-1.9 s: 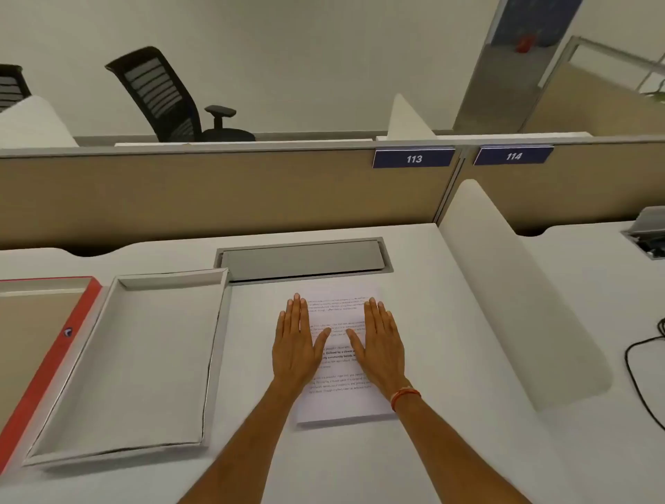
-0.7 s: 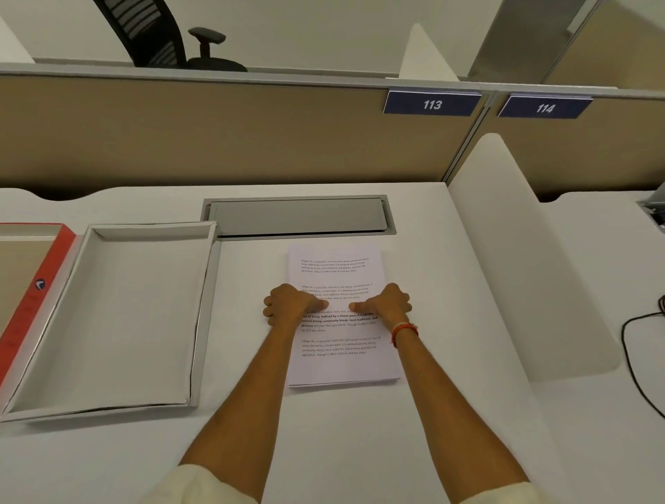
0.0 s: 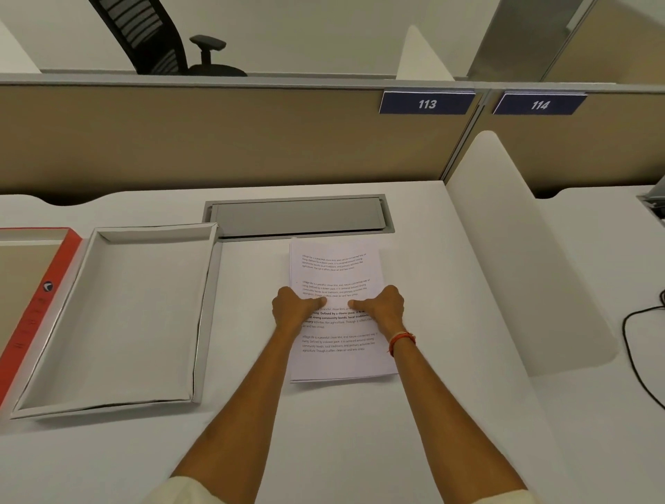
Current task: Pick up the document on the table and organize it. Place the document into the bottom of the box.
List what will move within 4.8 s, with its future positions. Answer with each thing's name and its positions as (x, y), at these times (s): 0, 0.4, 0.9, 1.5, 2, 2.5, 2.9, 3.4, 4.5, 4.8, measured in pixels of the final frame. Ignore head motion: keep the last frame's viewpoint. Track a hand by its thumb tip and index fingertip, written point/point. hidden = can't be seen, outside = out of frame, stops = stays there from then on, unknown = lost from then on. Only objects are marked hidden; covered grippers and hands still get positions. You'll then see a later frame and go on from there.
stack of printed white paper: (339, 307) (347, 277) (358, 273) (358, 275) (348, 273) (316, 292) (227, 304) (127, 308) stops
left hand: (326, 298)/(304, 297) (336, 273)/(311, 257) (336, 278)/(314, 257) (337, 280)/(310, 259) (331, 266)/(304, 250) (298, 284)/(273, 268) (212, 296)/(189, 281) (116, 304)/(102, 287) stops
right hand: (349, 303)/(372, 298) (369, 268)/(391, 254) (376, 277)/(400, 254) (374, 280)/(396, 260) (369, 264)/(392, 252) (336, 280)/(359, 270) (253, 290)/(279, 280) (159, 296)/(189, 285) (161, 297)/(180, 288) (166, 298)/(185, 288)

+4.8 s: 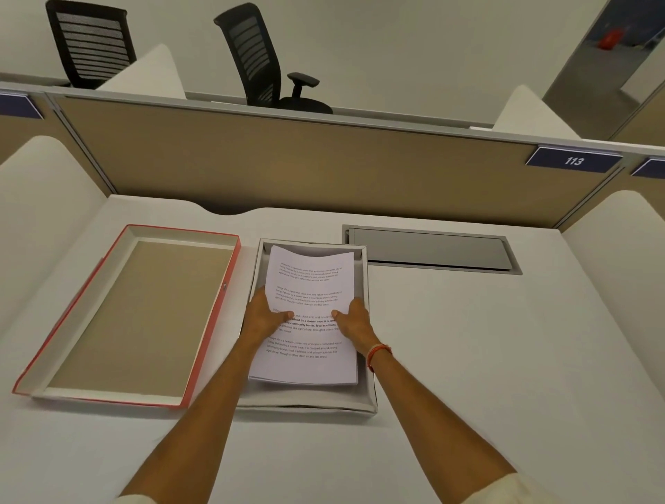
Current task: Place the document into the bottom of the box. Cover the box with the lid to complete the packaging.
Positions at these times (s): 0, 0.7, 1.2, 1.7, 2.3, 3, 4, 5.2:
left hand: (294, 313)/(276, 292) (296, 316)/(273, 303) (292, 315)/(271, 307) (292, 314)/(270, 304) (311, 354)/(312, 359) (319, 378)/(317, 365) (305, 379)/(308, 368) (48, 340)/(55, 322)
right hand: (334, 312)/(345, 305) (331, 316)/(346, 306) (331, 320)/(349, 309) (332, 323)/(347, 311) (327, 261)/(328, 253) (321, 251)/(314, 258) (316, 248)/(309, 251) (196, 337)/(200, 317)

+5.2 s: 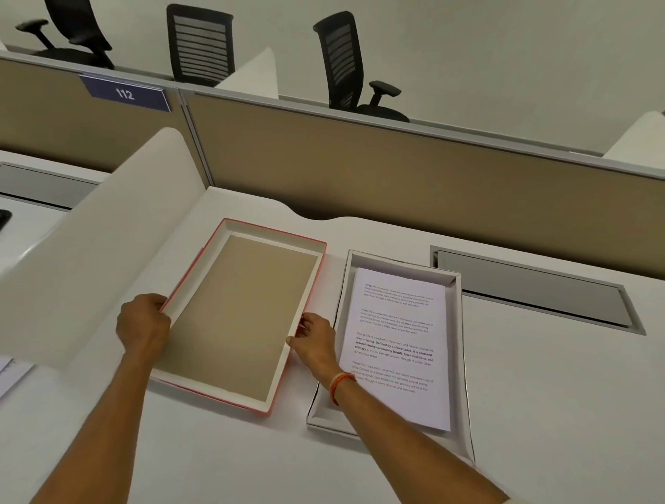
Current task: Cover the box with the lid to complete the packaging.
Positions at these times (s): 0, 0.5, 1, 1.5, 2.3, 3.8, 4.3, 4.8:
red cardboard box lid: (239, 312) (236, 302) (277, 310) (309, 278) (403, 340) (404, 348) stops
left hand: (155, 322)/(161, 304) (159, 284)/(162, 269) (235, 282)/(232, 271) (249, 239)/(232, 233) (348, 306)/(354, 302) (392, 325)/(372, 286) (389, 330)/(367, 292) (390, 330)/(366, 292)
right hand: (285, 343)/(290, 323) (243, 273)/(250, 282) (247, 250)/(255, 246) (319, 248)/(327, 235) (481, 340)/(480, 330) (429, 338)/(457, 309) stops

